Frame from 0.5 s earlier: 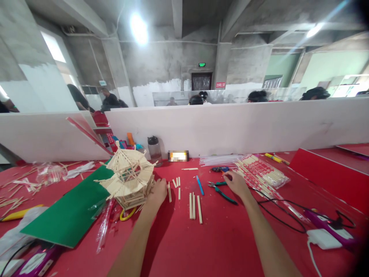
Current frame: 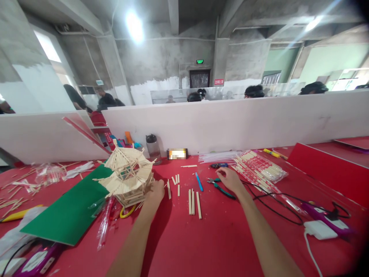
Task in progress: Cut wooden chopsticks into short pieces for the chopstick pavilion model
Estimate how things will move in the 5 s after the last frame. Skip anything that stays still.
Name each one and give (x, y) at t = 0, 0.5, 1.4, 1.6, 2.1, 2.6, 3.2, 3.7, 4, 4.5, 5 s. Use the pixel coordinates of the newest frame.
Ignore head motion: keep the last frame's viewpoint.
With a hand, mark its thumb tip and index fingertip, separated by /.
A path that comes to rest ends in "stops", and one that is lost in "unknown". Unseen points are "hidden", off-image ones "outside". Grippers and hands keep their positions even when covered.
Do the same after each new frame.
wooden chopstick piece: hidden hidden (189, 188) (191, 186) (193, 184) stops
right hand: (219, 173)/(217, 173) (202, 181)/(200, 182) (189, 185)/(188, 181) (192, 182)/(191, 179) (195, 180)/(194, 177) stops

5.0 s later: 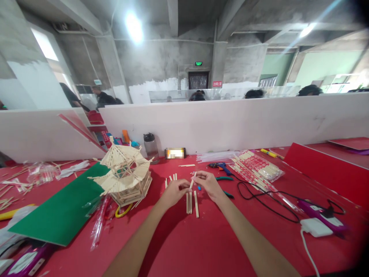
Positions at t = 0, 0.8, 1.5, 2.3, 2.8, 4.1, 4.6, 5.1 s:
blue marker pen: (199, 188) (199, 188) (199, 188) (199, 188) hidden (195, 184) (198, 172) (198, 177)
wooden chopstick piece: (193, 181) (193, 181) (192, 181) (188, 181) (186, 180) (184, 179) stops
translucent pen cap: hidden hidden hidden hidden hidden hidden (195, 168) (195, 176)
left hand: (192, 190)/(192, 190) (192, 190)/(192, 188) (193, 187)/(194, 190) (192, 186)/(190, 189) (190, 184)/(189, 186) (187, 181)/(188, 182) stops
right hand: (192, 179)/(193, 176) (194, 178)/(195, 176) (191, 181)/(192, 180) (195, 175)/(193, 176) (191, 180)/(189, 180) (197, 189)/(197, 185) (198, 175)/(197, 173) (196, 176)/(197, 181)

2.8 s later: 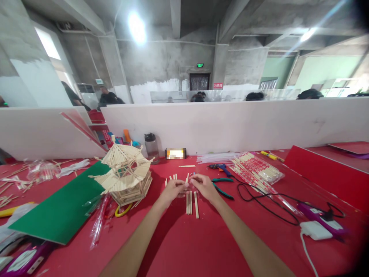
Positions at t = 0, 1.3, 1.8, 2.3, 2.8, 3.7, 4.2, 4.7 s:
blue marker pen: hidden (196, 184) (198, 173) (198, 178) (199, 176) (204, 180) (211, 182) (204, 178)
translucent pen cap: hidden hidden (196, 168) (195, 176) (197, 174) (193, 187) stops
right hand: (191, 180)/(190, 181) (198, 190)/(197, 185) (199, 176)/(197, 174) (197, 177)/(197, 182) (198, 176)/(198, 177) (203, 172)/(198, 169) (198, 173)/(193, 176) (194, 178)/(195, 180)

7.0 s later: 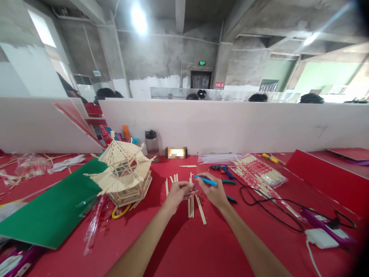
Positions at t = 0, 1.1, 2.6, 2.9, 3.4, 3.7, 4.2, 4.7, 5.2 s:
blue marker pen: (206, 181) (215, 175) (205, 185) (208, 177) (210, 176) (211, 175) (209, 177) (207, 178) (205, 179)
wooden chopstick piece: (191, 181) (204, 179) (202, 193) stops
translucent pen cap: (198, 192) (198, 192) (198, 192) (198, 192) (198, 192) (198, 192) (193, 189) (193, 187) (195, 183)
left hand: (194, 183)/(195, 187) (183, 191)/(181, 191) (195, 196)/(194, 196) (195, 195)/(193, 196) (195, 196)/(193, 194) (194, 195)/(194, 194) (191, 188)/(191, 190) (192, 185)/(190, 188) (192, 183)/(192, 185)
right hand: (200, 179)/(198, 178) (203, 177)/(204, 171) (204, 185)/(198, 181) (203, 178)/(204, 185) (205, 176)/(205, 177) (206, 176)/(205, 177) (206, 177)/(206, 178) (204, 179)/(205, 180) (202, 181)/(201, 180)

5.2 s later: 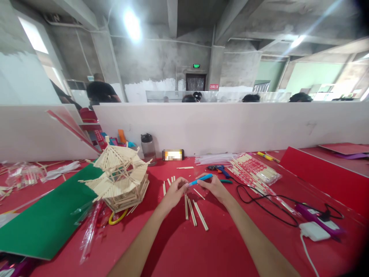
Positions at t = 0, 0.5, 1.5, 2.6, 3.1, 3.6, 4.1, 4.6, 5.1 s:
blue marker pen: (201, 179) (198, 180) (198, 184) (205, 192) stops
wooden chopstick piece: (199, 194) (199, 194) (199, 194) (194, 192) (190, 191) (192, 182) stops
short wooden chopstick piece: hidden (180, 196) (180, 192) (184, 187) (179, 181) (188, 183) (190, 185) stops
left hand: (189, 184)/(188, 186) (185, 180)/(185, 182) (179, 193)/(177, 195) (181, 186)/(181, 188) (180, 182)/(180, 184) (188, 186)/(187, 185) (189, 187)/(191, 186) (190, 190)/(194, 181) (191, 189)/(193, 183)
right hand: (198, 181)/(197, 181) (200, 177)/(200, 178) (201, 185)/(201, 186) (200, 191)/(199, 191) (197, 192)/(195, 191) (192, 183)/(191, 183) (191, 184)/(192, 184) (193, 182)/(193, 182) (194, 182)/(193, 182)

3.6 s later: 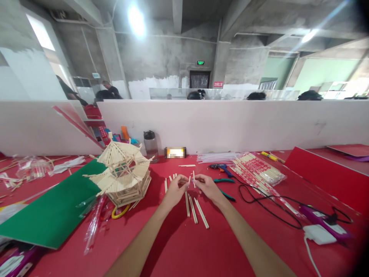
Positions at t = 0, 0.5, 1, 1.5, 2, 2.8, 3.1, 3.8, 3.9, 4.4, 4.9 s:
wooden chopstick piece: (194, 180) (193, 180) (195, 179) (196, 178) (196, 178) (195, 179) (195, 180) (193, 182) (193, 183) (189, 182) (186, 180)
left hand: (189, 184)/(188, 183) (190, 184)/(192, 183) (191, 188)/(196, 179) (192, 187)/(194, 181) (192, 187)/(194, 180) (195, 187)/(192, 182) (195, 188)/(191, 183) (194, 190)/(191, 182) (194, 190)/(191, 182) (192, 187)/(188, 186) (190, 185)/(185, 184)
right hand: (194, 181)/(193, 181) (192, 182)/(193, 182) (194, 180)/(195, 180) (195, 180)/(195, 180) (195, 180)/(195, 180) (192, 182)/(194, 182) (193, 182)/(194, 181) (191, 186)/(193, 184) (190, 186)/(192, 185) (214, 183)/(215, 172) (216, 187)/(217, 183)

